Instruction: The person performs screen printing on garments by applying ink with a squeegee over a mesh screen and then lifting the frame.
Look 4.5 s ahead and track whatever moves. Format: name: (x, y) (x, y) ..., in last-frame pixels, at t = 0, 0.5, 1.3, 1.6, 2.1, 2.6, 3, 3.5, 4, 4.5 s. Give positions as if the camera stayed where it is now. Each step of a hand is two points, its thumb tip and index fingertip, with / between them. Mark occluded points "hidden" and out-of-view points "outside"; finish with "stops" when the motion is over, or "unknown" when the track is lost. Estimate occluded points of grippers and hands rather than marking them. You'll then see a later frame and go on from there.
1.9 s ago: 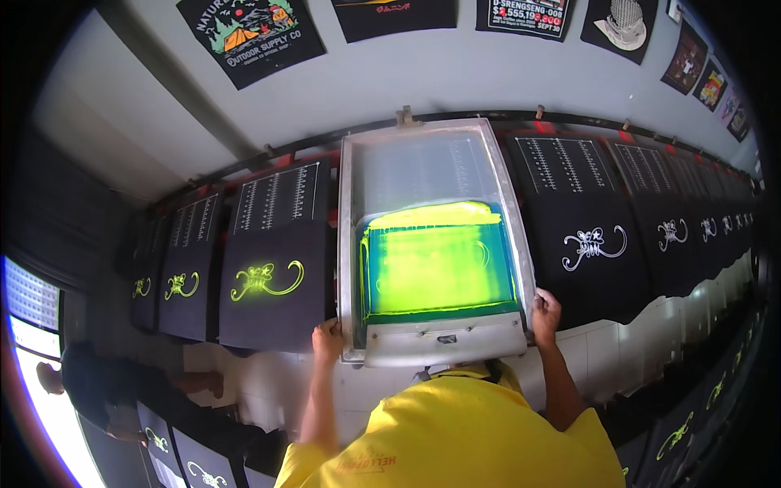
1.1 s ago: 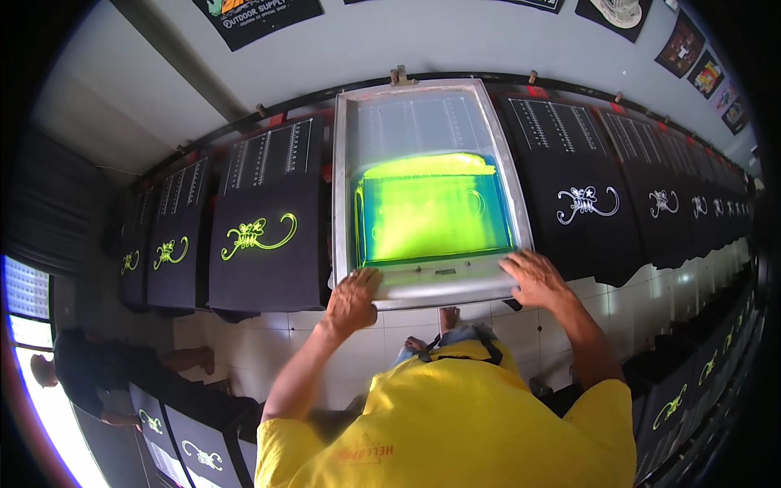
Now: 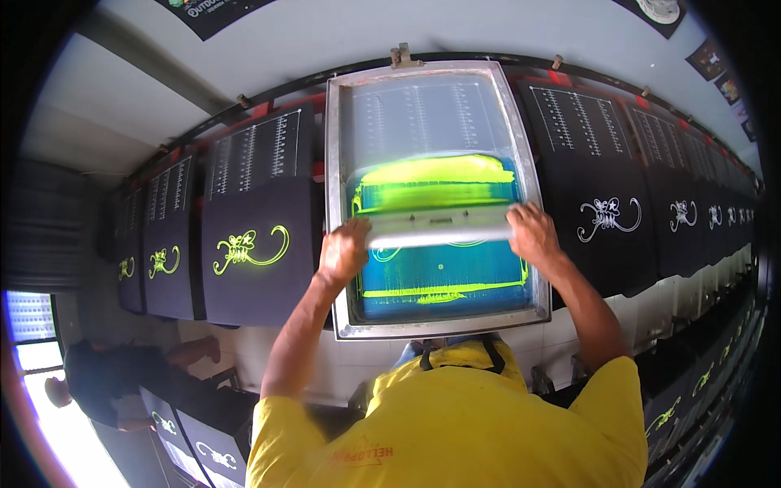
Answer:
metal-handled squeegee: (437, 226) (440, 238) (438, 246) (435, 201) (445, 284) (444, 308) (439, 303) (438, 309) (435, 308) (447, 311)
left hand: (357, 237)/(367, 227) (352, 252)/(363, 241) (357, 259)/(367, 244) (355, 213)/(362, 203) (358, 303)/(370, 287) (368, 337)/(376, 309) (330, 293)/(323, 287) (326, 286)/(326, 294) (315, 285)/(321, 298) (329, 287)/(337, 301)
right hand: (517, 229)/(513, 219) (523, 241)/(519, 231) (519, 249)/(514, 239) (512, 201)/(511, 193) (523, 286)/(521, 275) (495, 336)/(511, 299) (544, 272)/(546, 261) (540, 264)/(539, 260) (537, 258)/(537, 251) (552, 264)/(553, 256)

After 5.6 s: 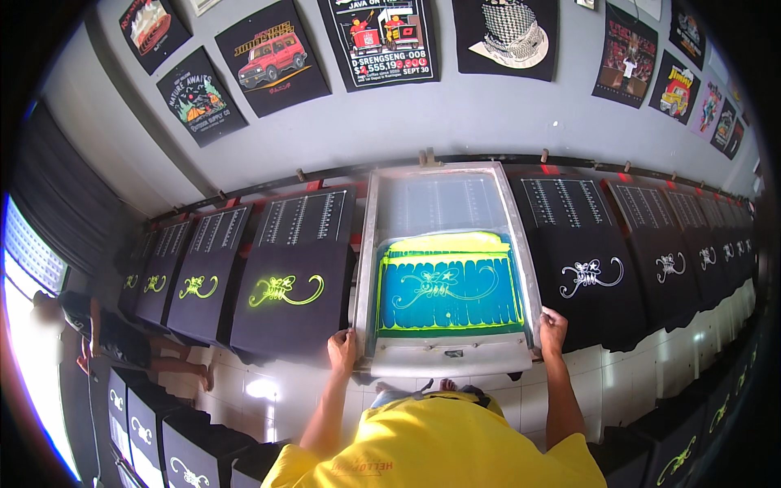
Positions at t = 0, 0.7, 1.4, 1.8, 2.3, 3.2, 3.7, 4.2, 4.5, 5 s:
metal-handled squeegee: (451, 355) (451, 359) (450, 353) (446, 346) (450, 293) (454, 278) (458, 354) stops
left hand: (352, 330)/(351, 334) (353, 333)/(351, 336) (370, 357)/(374, 359) (449, 383)/(455, 386) (455, 375)/(458, 385) (453, 371)/(457, 384) (455, 373)/(459, 375) (397, 369)/(406, 373) (353, 338)/(351, 337) (353, 337)/(352, 339)
right hand: (542, 315)/(541, 308) (538, 318)/(539, 311) (503, 344)/(502, 323) (485, 359)/(474, 330) (477, 302)/(475, 287) (476, 285)/(474, 271) (470, 376)/(474, 351) (525, 323)/(532, 309) (541, 320)/(541, 315) (541, 321)/(541, 316)

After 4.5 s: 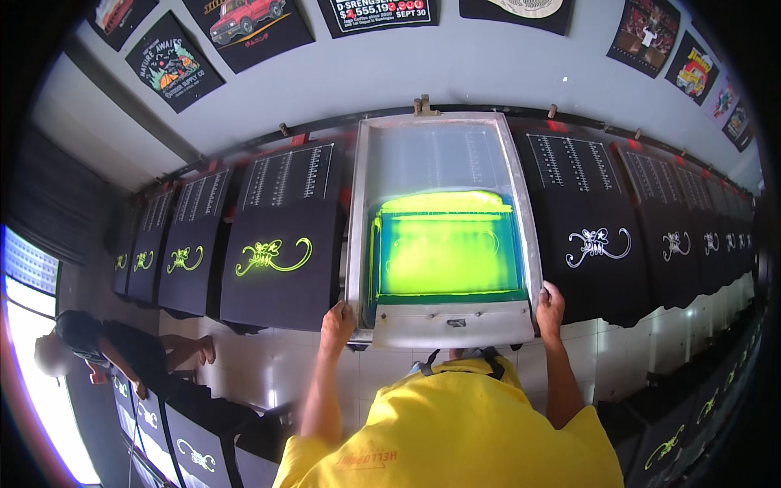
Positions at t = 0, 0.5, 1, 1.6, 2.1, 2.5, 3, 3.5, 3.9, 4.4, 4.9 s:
metal-handled squeegee: (454, 323) (454, 323) (453, 324) (453, 297) (451, 284) (449, 224) (449, 321) (448, 271) (444, 218) (447, 312) (445, 328)
left hand: (345, 304)/(343, 302) (345, 302)/(344, 304) (378, 353)/(386, 324) (380, 302)/(385, 294) (379, 287)/(387, 277) (378, 230)/(385, 224) (373, 324)/(383, 313) (380, 271)/(386, 263) (376, 228)/(380, 224) (372, 315)/(381, 303) (385, 343)/(385, 317)
right hand: (543, 290)/(544, 283) (543, 290)/(543, 284) (516, 347)/(511, 315) (522, 306)/(525, 296) (519, 291)/(516, 282) (512, 230)/(512, 223) (520, 326)/(515, 312) (517, 274)/(513, 265) (512, 224)/(510, 215) (514, 319)/(512, 303) (493, 349)/(507, 318)

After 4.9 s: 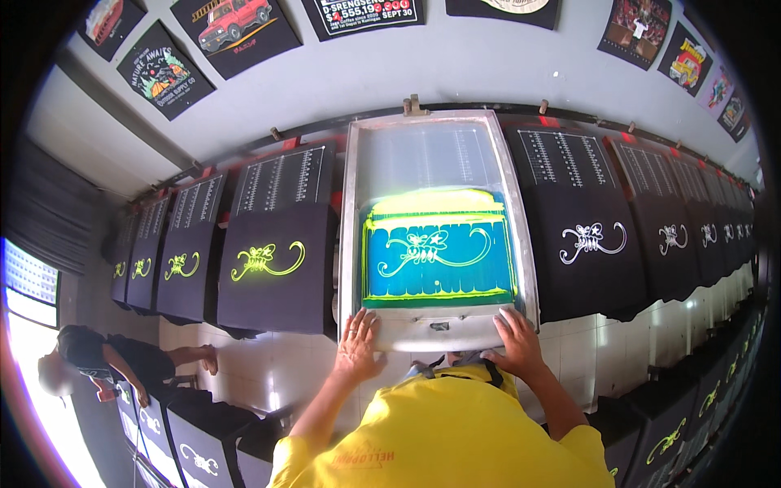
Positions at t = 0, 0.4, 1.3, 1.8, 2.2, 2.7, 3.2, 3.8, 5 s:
aluminium-framed mesh printing screen: (433, 220) (433, 216) (432, 217) (439, 213) (445, 210) (448, 215) (448, 214) (447, 215) (419, 225)
left hand: (378, 345)/(377, 319) (338, 310)/(335, 308) (332, 298)/(334, 306) (326, 303)/(331, 322) (337, 297)/(342, 303) (349, 289)/(352, 289) (353, 287)/(355, 287) (354, 289)/(354, 287) (422, 353)/(427, 354)
right hand: (487, 348)/(500, 316) (533, 297)/(535, 289) (531, 284)/(531, 279) (540, 287)/(540, 281) (546, 292)/(547, 285) (551, 292)/(552, 284) (552, 287)/(553, 280) (551, 290)/(552, 283) (475, 344)/(457, 320)

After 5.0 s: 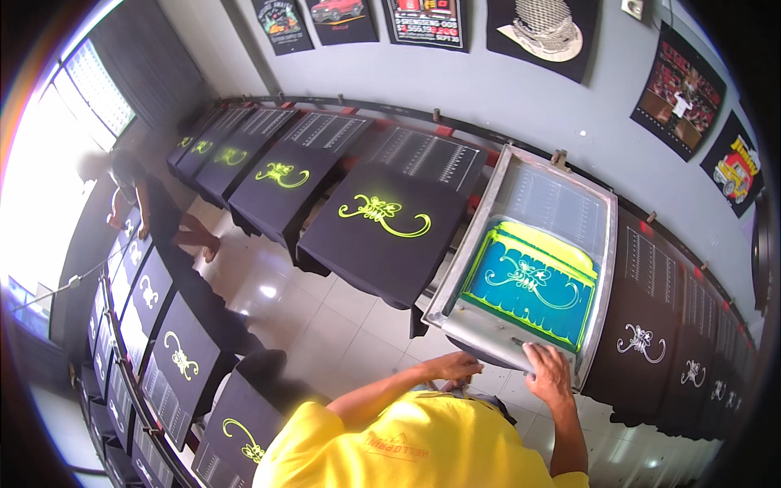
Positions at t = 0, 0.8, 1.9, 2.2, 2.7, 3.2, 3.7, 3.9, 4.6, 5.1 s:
aluminium-framed mesh printing screen: (533, 253) (536, 252) (543, 257) stops
metal-handled squeegee: (503, 339) (542, 264) (524, 315) (515, 345) (512, 346) (512, 346) (512, 346) (512, 346) (527, 322) (513, 346)
left hand: (480, 367)/(476, 372) (491, 374)/(492, 366) (495, 363)/(487, 375) (495, 361)/(490, 371) (479, 369)/(471, 373) (431, 288)/(429, 287) (430, 286)/(426, 286) (431, 288)/(425, 279) (466, 299)/(472, 296) (457, 318)/(470, 310)
right hand: (532, 373)/(530, 346) (561, 286)/(568, 274) (542, 335)/(548, 319) (516, 369)/(530, 351) (551, 355)/(566, 342) (585, 358)/(589, 353) (584, 359)/(586, 354) (585, 358)/(590, 352) (574, 353)/(578, 346) (563, 376)/(566, 363)

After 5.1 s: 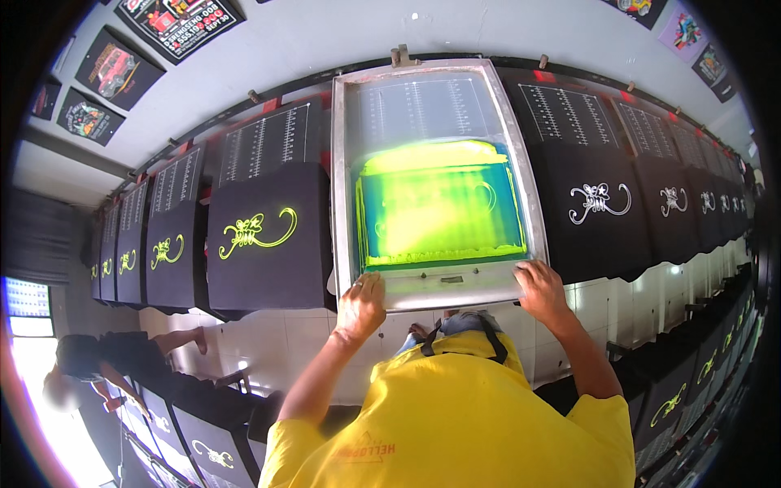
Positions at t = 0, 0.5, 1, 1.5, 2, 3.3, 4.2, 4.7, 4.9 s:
aluminium-framed mesh printing screen: (431, 172) (431, 172) (431, 172) (431, 172) (431, 172) (433, 171) (429, 171) (437, 174) (446, 164)
metal-handled squeegee: (449, 285) (437, 191) (442, 245) (445, 267) (434, 180) (442, 290) (436, 292) (441, 294) (454, 298)
left hand: (373, 293)/(380, 278) (362, 205)/(366, 199) (362, 260)/(367, 251) (367, 275)/(375, 261) (359, 194)/(363, 189) (353, 289)/(337, 268) (329, 272)/(328, 274) (327, 272)/(332, 280) (334, 277)/(340, 288)
right hand: (523, 285)/(519, 272) (509, 192)/(505, 184) (521, 245)/(516, 233) (522, 264)/(516, 253) (504, 176)/(503, 169) (539, 264)/(545, 245) (537, 248)/(536, 239) (542, 244)/(541, 237) (555, 243)/(554, 235)

